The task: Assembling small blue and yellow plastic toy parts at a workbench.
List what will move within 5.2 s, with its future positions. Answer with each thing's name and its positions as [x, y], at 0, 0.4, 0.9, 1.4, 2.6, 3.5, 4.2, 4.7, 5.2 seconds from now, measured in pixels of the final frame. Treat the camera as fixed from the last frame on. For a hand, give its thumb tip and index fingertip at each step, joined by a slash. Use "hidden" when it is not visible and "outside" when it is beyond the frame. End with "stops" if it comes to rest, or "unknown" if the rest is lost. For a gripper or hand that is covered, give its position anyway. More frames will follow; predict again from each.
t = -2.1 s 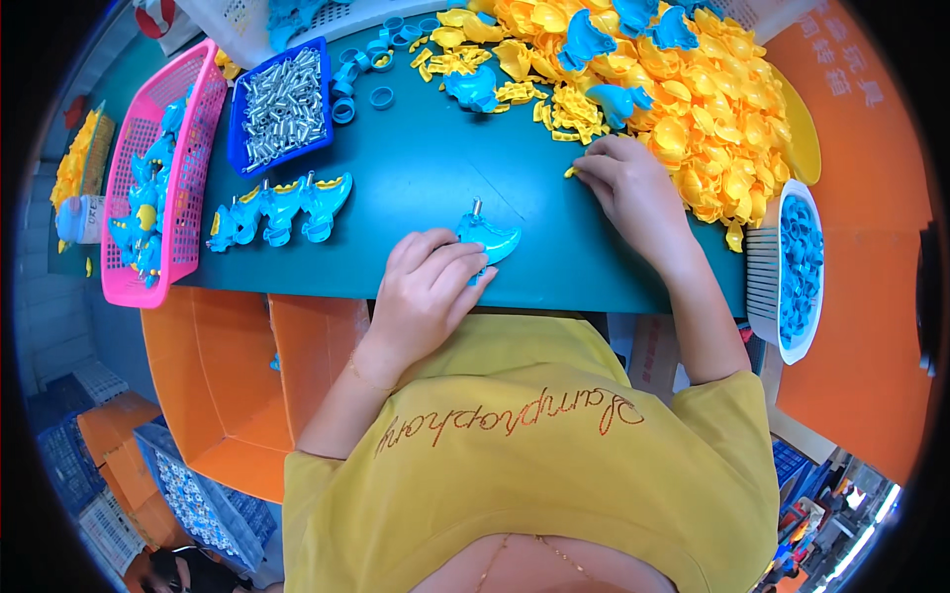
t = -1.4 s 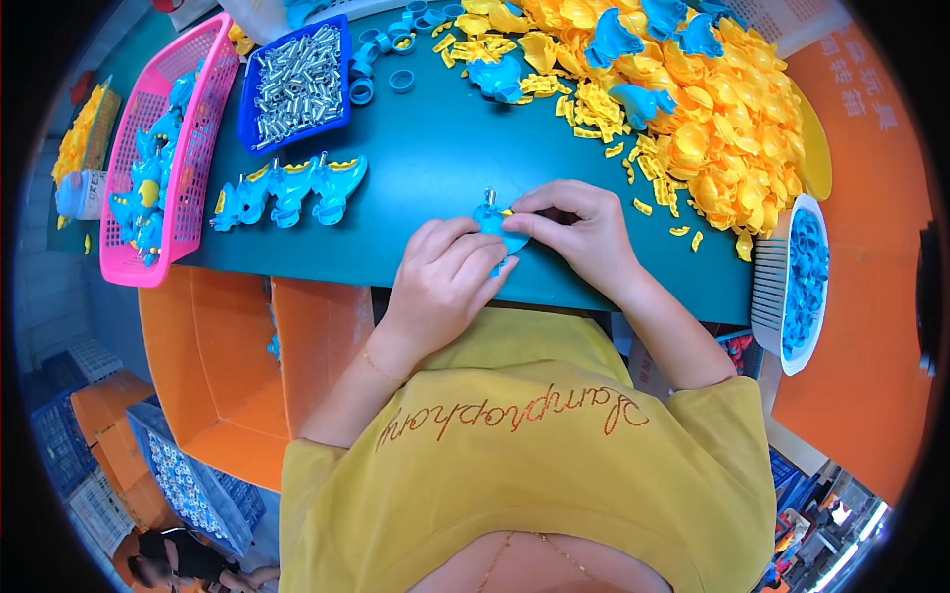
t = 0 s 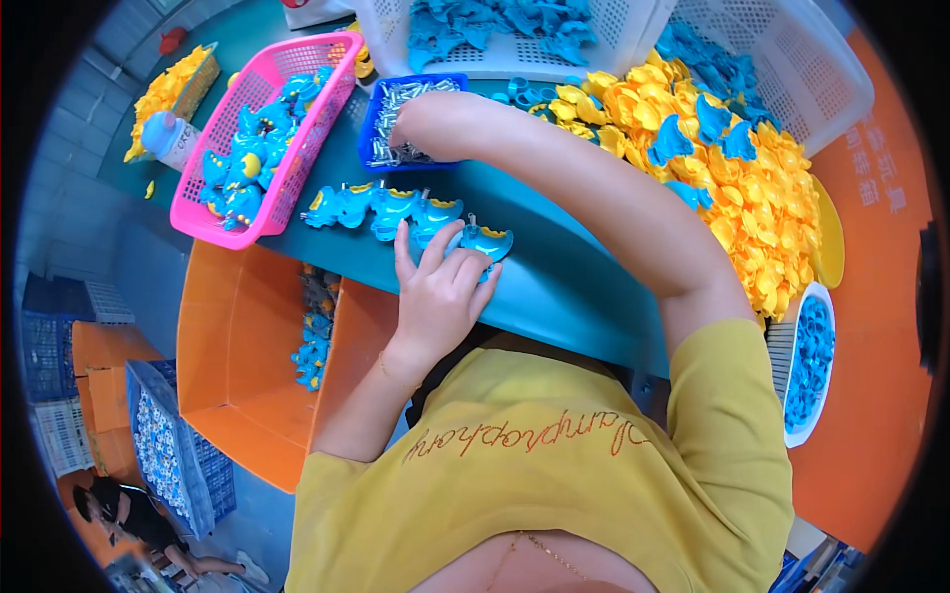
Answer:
bunch of metal pins: hidden [440, 96] [599, 231] stops
blue toy shell half: [576, 161] [576, 161] [576, 161] [564, 152] [569, 296] stops
metal pin: hidden hidden hidden [593, 258] [558, 278] [543, 272] [549, 270] stops
small yellow ridged strip: hidden hidden hidden hidden hidden hidden [657, 277] [592, 274] [569, 286]
left hand: [492, 268]/[484, 266] [482, 263]/[474, 258] [557, 216]/[570, 179] [567, 195]/[575, 182] [560, 338]/[571, 322] [553, 339]/[566, 322] unknown
right hand: [428, 135]/[397, 142] [424, 107]/[422, 94] [603, 245]/[597, 215] [616, 268]/[611, 252] [570, 270]/[560, 273] [626, 278]/[629, 261] [654, 274]/[662, 268] [614, 278]/[606, 267] [587, 288]/[582, 280]

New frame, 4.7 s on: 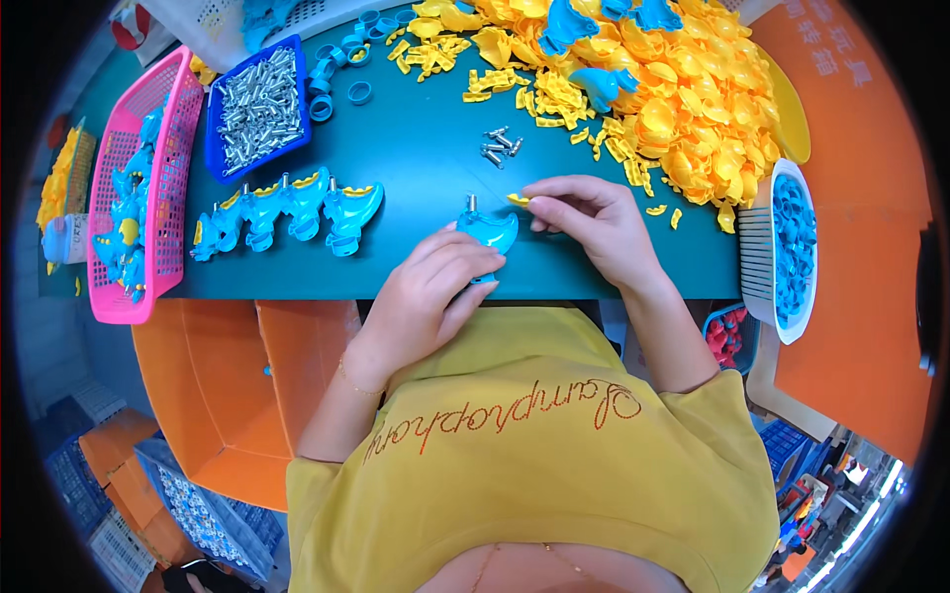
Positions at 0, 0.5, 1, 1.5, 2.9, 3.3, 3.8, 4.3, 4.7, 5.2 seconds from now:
blue toy shell half: [488, 233] [489, 235] [488, 234] [488, 234] [362, 208] [341, 219] stops
metal pin: [472, 203] [474, 203] [473, 203] [473, 203] [353, 180] [343, 182] stops
small yellow ridged strip: [518, 199] [495, 217] [493, 218] [493, 217] [368, 195] [357, 200] stops
blue toy shell half: hidden hidden hidden hidden hidden hidden hidden outside [423, 106] [473, 135]
metal pin: hidden hidden hidden hidden hidden hidden hidden [494, 158] [508, 161] [564, 164]
right hand: [538, 203]/[526, 192] [508, 222]/[501, 214] [513, 223]/[505, 213] [516, 225]/[504, 210] [311, 101]/[305, 71] [488, 173]/[489, 147] [493, 172]/[491, 155] [500, 167]/[500, 149] [516, 169]/[522, 154] [567, 176]/[558, 163]

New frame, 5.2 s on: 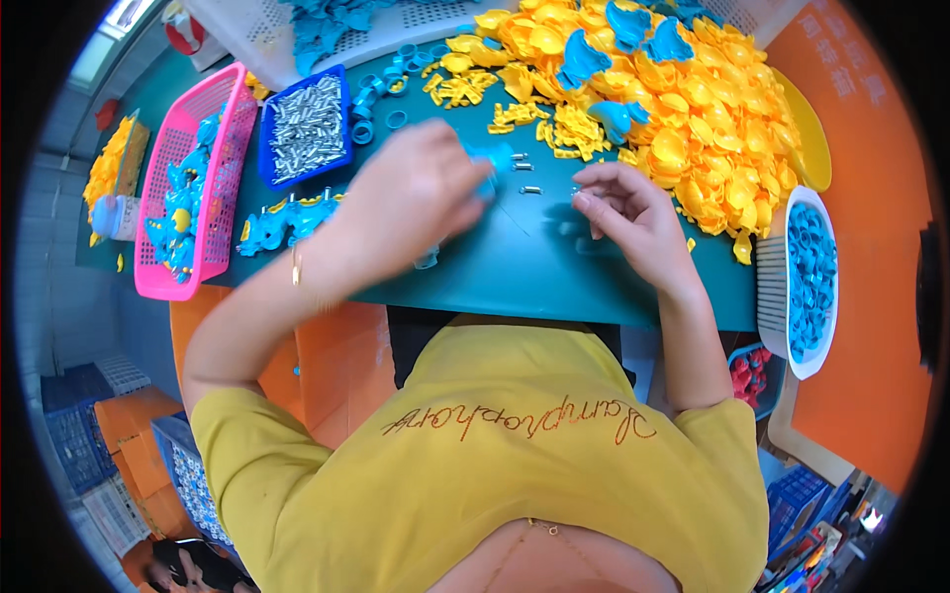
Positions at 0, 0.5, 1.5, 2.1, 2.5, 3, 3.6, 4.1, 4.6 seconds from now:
blue toy shell half: [491, 163] [531, 293] [530, 298] [534, 284] [530, 290] [525, 292] [529, 284] [534, 277] [534, 274]
metal pin: [576, 191] [528, 261] [508, 276] [518, 254] [516, 254] [512, 254] [510, 248] [514, 241] [514, 238]
small yellow ridged strip: hidden hidden hidden [601, 183] [536, 264] [527, 264] [535, 259] [538, 251] [537, 247]
yellow curved belly piece: hidden hidden hidden hidden hidden hidden hidden [654, 170] [592, 205]
left hand: [476, 209]/[471, 190] [521, 332]/[532, 303] [520, 335]/[533, 309] [529, 328]/[536, 296] [517, 326]/[523, 294] [525, 334]/[521, 278] [536, 325]/[525, 252] [542, 317]/[524, 241] [545, 316]/[525, 239]
right hand: [577, 203]/[571, 191] [535, 253]/[527, 256] [505, 266]/[518, 258] [603, 191]/[609, 181] [541, 276]/[543, 264] [549, 286]/[536, 267] [669, 175]/[673, 155] [640, 178]/[644, 158] [604, 225]/[603, 205]

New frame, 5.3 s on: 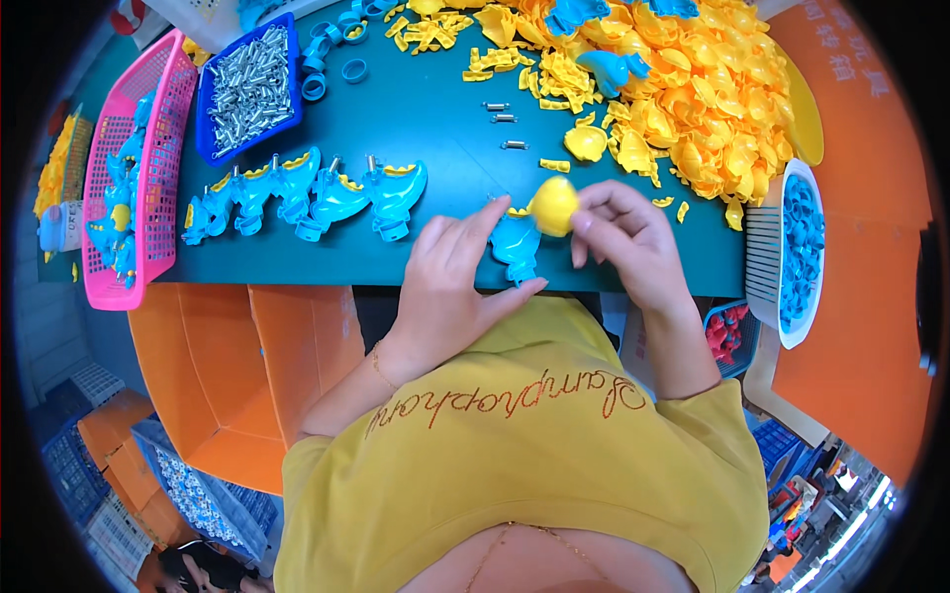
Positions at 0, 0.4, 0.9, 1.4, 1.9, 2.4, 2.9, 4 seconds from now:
blue toy shell half: [515, 243] [519, 260] [521, 263] [521, 264] [522, 246] [524, 242] [523, 240] [519, 257]
yellow curved belly piece: [554, 206] [520, 233] [513, 237] [511, 243] [508, 246] stops
blue toy cover half: [613, 70] [613, 70] [613, 70] [613, 70] [613, 70] [611, 73] [627, 98] [524, 245]
right hand: [570, 221]/[564, 207] [532, 251]/[520, 222] [523, 255]/[519, 220] [523, 256]/[523, 230] [541, 240]/[540, 218] [631, 68]/[638, 38] [644, 130]/[652, 111] [532, 299]/[524, 224]

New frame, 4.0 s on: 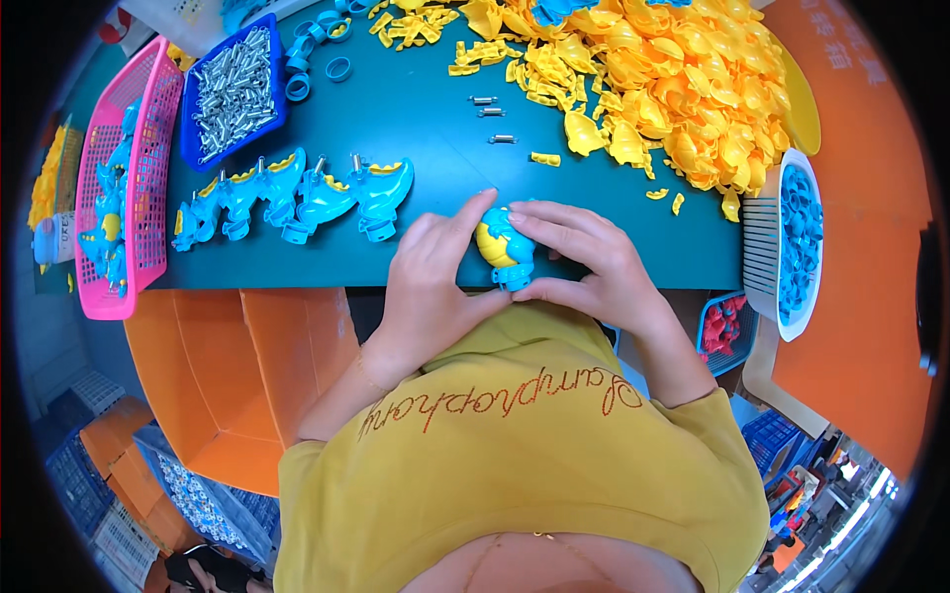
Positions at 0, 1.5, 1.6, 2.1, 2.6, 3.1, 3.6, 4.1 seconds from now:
blue toy shell half: [508, 255] [511, 254] [508, 253] [506, 237] [530, 241] [544, 269] [534, 264] [533, 256]
metal pin: hidden hidden hidden hidden hidden [484, 265] [483, 248] [561, 249]
yellow curved belly piece: [493, 246] [497, 246] [495, 245] [495, 231] [521, 232] [536, 260] [536, 252] hidden
blue toy cover half: [512, 242] [515, 242] [513, 241] [515, 225] [540, 222] [551, 241] [538, 233] [538, 237]
left hand: [501, 286]/[493, 192] [506, 282]/[493, 192] [506, 282]/[490, 193] [532, 265]/[490, 188] [526, 280]/[505, 193] [533, 306]/[529, 225] [508, 294]/[497, 226] [520, 278]/[522, 234]
right hand: [522, 297]/[510, 222] [543, 284]/[515, 224] [544, 282]/[510, 220] [516, 277]/[507, 194] [523, 273]/[543, 194] [549, 301]/[539, 216] [539, 293]/[542, 211] [530, 270]/[529, 230]

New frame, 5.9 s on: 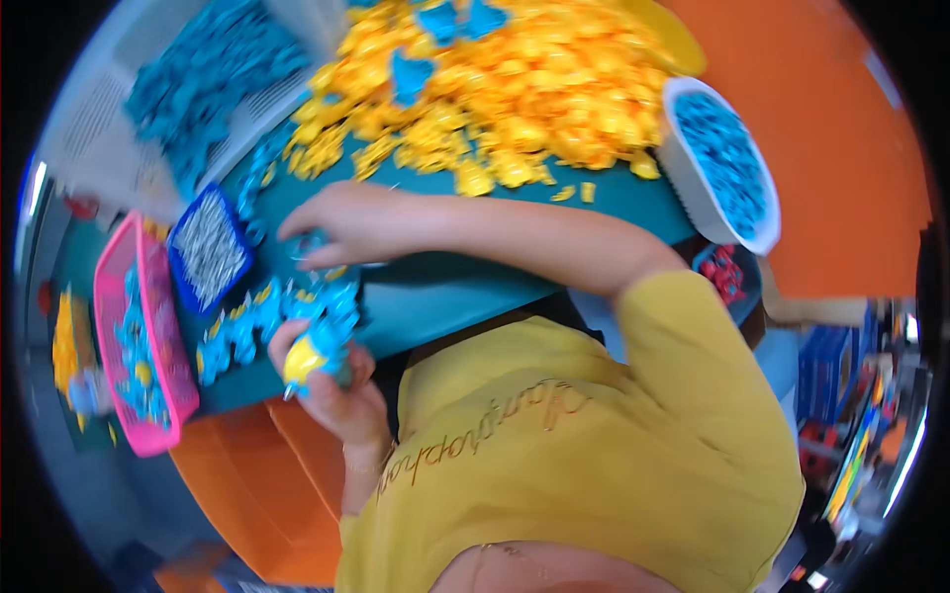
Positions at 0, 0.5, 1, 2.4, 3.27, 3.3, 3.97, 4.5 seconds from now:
blue toy shell half: [335, 291] [335, 291] [335, 291] [416, 287] [437, 291] stops
small yellow ridged strip: [332, 272] [332, 272] [332, 272] [412, 267] [428, 260] stops
blue toy shell half: [315, 360] [381, 330] [346, 337] [133, 334] stops
metal pin: [289, 393] [333, 351] [316, 364] hidden hidden hidden hidden hidden
yellow curved belly piece: [303, 359] [371, 321] [345, 330] [133, 333] stops
blue toy cover half: [322, 348] [384, 308] [342, 322] [135, 325] stops
blue plastic ring: [304, 246] [411, 299] [355, 342] hidden hidden hidden hidden hidden
yellow curved belly piece: [473, 178] [473, 178] [473, 178] [474, 177] [426, 285] [427, 288] [416, 299] [419, 296]
left hand: [304, 372]/[298, 321] [406, 331]/[371, 294] [354, 333]/[308, 311] [448, 321]/[378, 267] [456, 312]/[401, 267] [456, 311]/[401, 266] [457, 318]/[397, 269] [462, 320]/[400, 265]
right hand: [310, 272]/[294, 243] [429, 330]/[411, 289] [433, 335]/[404, 302] [500, 183]/[490, 167] [440, 295]/[436, 294] [440, 297]/[438, 296] [436, 298]/[436, 282] [397, 74]/[404, 37]

